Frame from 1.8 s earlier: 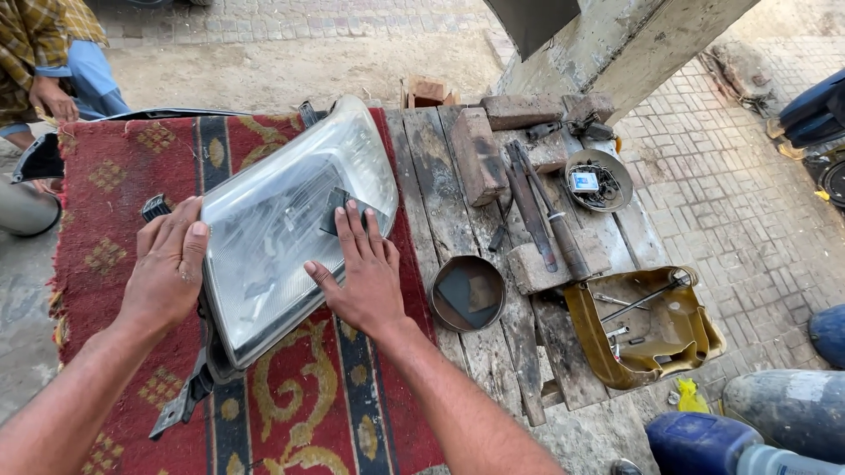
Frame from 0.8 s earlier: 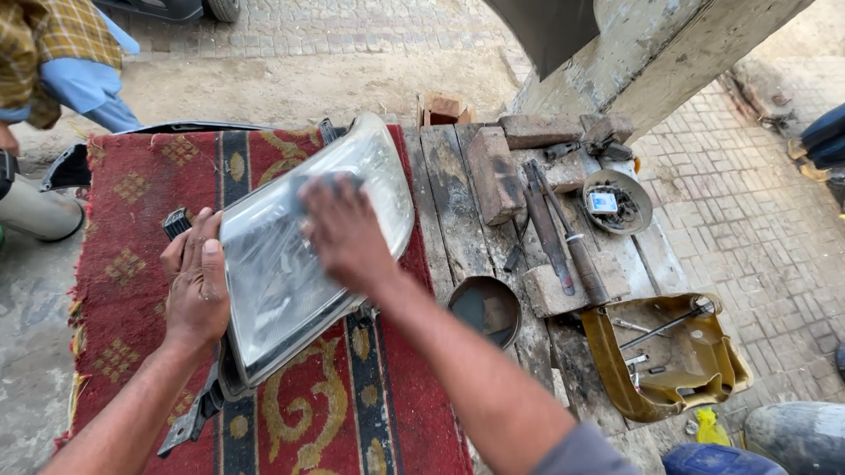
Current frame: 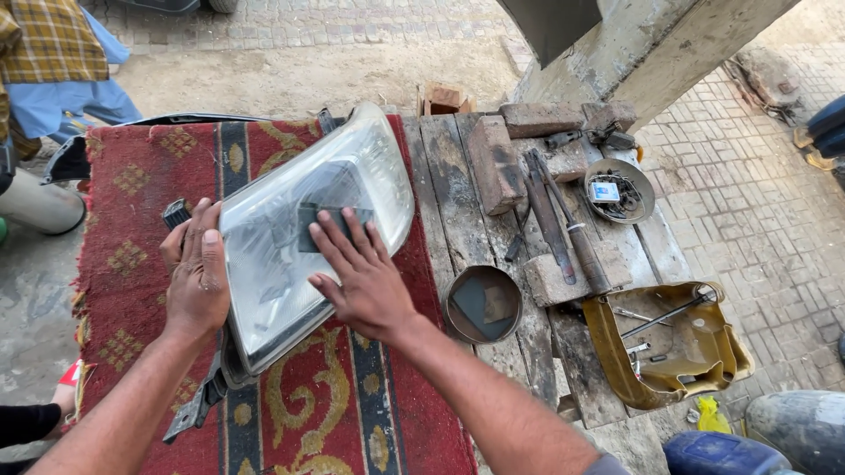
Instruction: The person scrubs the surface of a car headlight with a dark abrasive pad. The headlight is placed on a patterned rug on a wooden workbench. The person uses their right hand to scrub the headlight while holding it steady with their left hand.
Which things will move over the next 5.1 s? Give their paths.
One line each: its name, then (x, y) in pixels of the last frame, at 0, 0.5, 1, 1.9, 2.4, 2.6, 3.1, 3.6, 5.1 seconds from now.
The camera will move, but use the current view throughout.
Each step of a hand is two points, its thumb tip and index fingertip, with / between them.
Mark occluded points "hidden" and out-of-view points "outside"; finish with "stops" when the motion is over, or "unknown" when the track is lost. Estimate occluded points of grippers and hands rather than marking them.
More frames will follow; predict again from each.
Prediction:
dark abrasive pad: (333, 228) (346, 191) (313, 263) (368, 205) (304, 283) (358, 217) (298, 304) (327, 272) (297, 263)
right hand: (308, 277)/(310, 225) (321, 229)/(334, 182) (276, 337)/(294, 255) (337, 237)/(353, 191) (275, 351)/(280, 283) (322, 253)/(340, 204) (269, 381)/(267, 305) (296, 328)/(296, 262) (259, 331)/(270, 258)

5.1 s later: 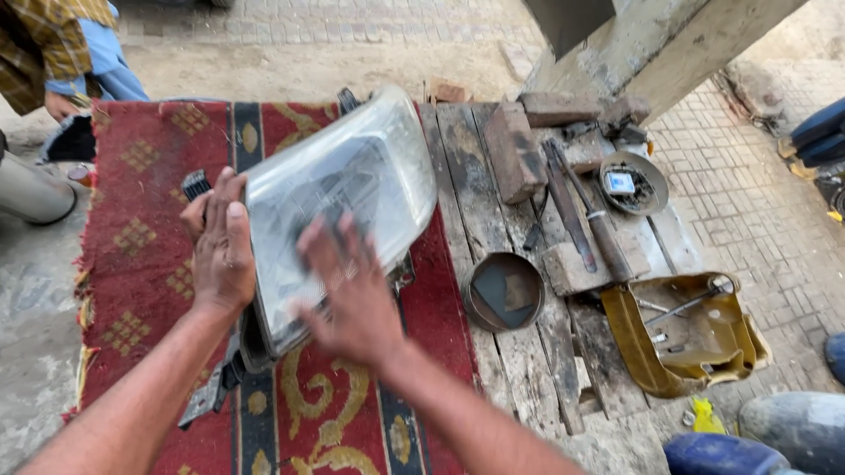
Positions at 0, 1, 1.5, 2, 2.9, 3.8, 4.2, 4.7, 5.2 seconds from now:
dark abrasive pad: (327, 237) (393, 196) (330, 276) (362, 203) (298, 259) (420, 205) (407, 200) (367, 223) (397, 189)
left hand: (233, 210)/(240, 174) (238, 208)/(247, 172) (235, 208)/(241, 174) (282, 177)/(295, 143) (281, 175)/(297, 142) (289, 179)/(302, 148) (286, 174)/(297, 144) (283, 180)/(292, 149) (284, 180)/(289, 146)
right hand: (287, 307)/(300, 231) (348, 221)/(370, 177) (290, 340)/(304, 271) (328, 233)/(338, 184) (259, 320)/(261, 254) (390, 222)/(427, 185) (356, 240)/(406, 188) (328, 285)/(355, 214) (337, 235)/(379, 168)

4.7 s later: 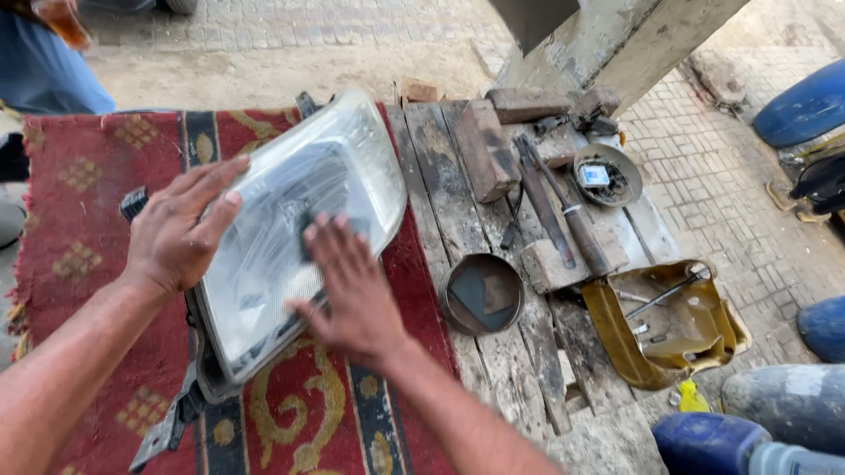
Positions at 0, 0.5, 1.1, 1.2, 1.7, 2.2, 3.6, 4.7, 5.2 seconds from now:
dark abrasive pad: (327, 235) (357, 197) (361, 174) (320, 216) (333, 232) (348, 217) (458, 292) (280, 189) (327, 145)
left hand: (233, 194)/(244, 160) (235, 194)/(242, 157) (236, 192)/(244, 155) (233, 191)/(242, 157) (232, 191)/(245, 156) (232, 193)/(245, 158) (217, 183)/(222, 153) (228, 173)/(238, 159) (229, 176)/(245, 167)
right hand: (288, 304)/(314, 227) (293, 250)/(338, 176) (322, 210)/(352, 161) (264, 285)/(308, 201) (302, 294)/(321, 220) (306, 272)/(351, 209) (465, 289)/(465, 282) (240, 235)/(238, 189) (285, 168)/(295, 134)

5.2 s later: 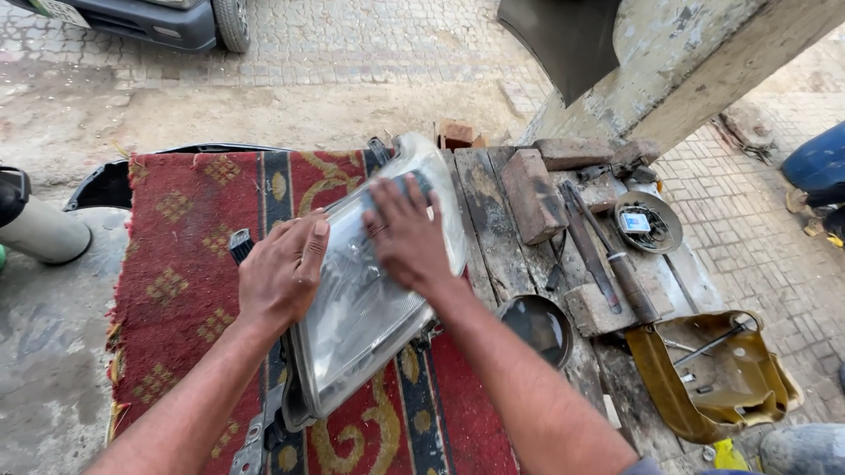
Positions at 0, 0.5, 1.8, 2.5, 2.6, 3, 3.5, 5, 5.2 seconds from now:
dark abrasive pad: (397, 195) (347, 271) (383, 312) (435, 274) (433, 277) (445, 211) (450, 199) (355, 230) (401, 182)
left hand: (318, 224)/(325, 213) (296, 213)/(313, 205) (296, 205)/(315, 194) (303, 206)/(313, 200) (307, 208)/(313, 202) (309, 204)/(303, 198) (301, 216)/(305, 211) (307, 210)/(308, 205) (309, 208)/(304, 204)
right hand: (362, 216)/(368, 184) (320, 321)/(321, 259) (347, 385)/(368, 297) (404, 319)/(429, 252) (407, 329)/(419, 259) (432, 221)/(445, 187) (442, 195)/(449, 177) (325, 277)/(322, 227) (376, 203)/(378, 181)

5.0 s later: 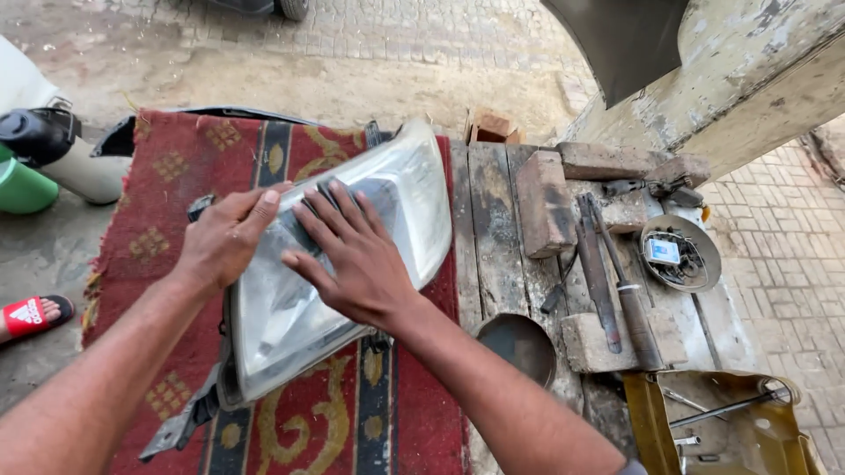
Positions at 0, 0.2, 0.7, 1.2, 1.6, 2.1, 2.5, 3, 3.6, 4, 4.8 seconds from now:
dark abrasive pad: (327, 214) (387, 169) (297, 310) (427, 241) (400, 271) (416, 272) (418, 244) (409, 265) (390, 233) (395, 205) (386, 261)
right hand: (284, 260)/(293, 206) (356, 188)/(363, 164) (257, 377)/(286, 288) (378, 260)/(438, 221) (337, 308)/(400, 247) (368, 303)/(424, 247) (373, 269)/(429, 223) (361, 309)/(397, 242) (348, 285)/(383, 213) (359, 225)/(388, 179) (320, 294)/(388, 236)

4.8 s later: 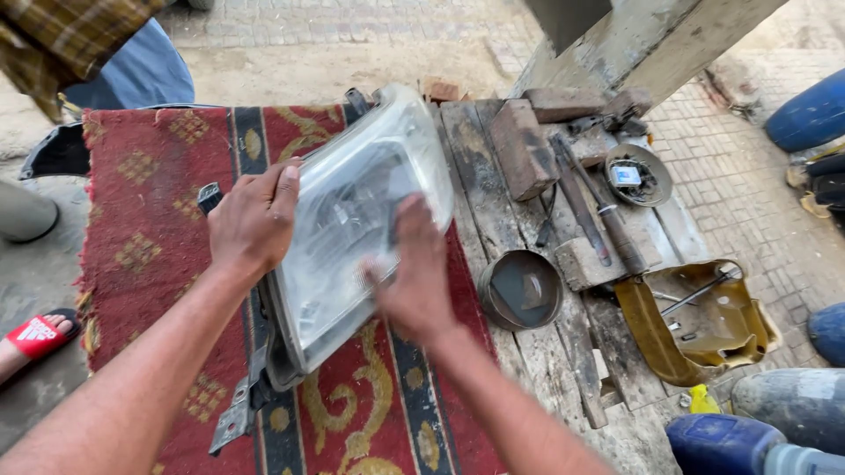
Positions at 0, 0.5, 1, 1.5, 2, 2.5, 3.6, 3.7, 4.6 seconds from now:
dark abrasive pad: (405, 220) (399, 248) (378, 258) (362, 279) (315, 233) (362, 292) (443, 194) (434, 207) (408, 137)
right hand: (350, 263)/(400, 198) (352, 305)/(387, 227) (334, 324)/(387, 246) (335, 335)/(345, 263) (258, 308)/(294, 216) (323, 367)/(347, 275) (417, 207)/(448, 174) (388, 246)/(425, 187) (381, 151)/(396, 120)

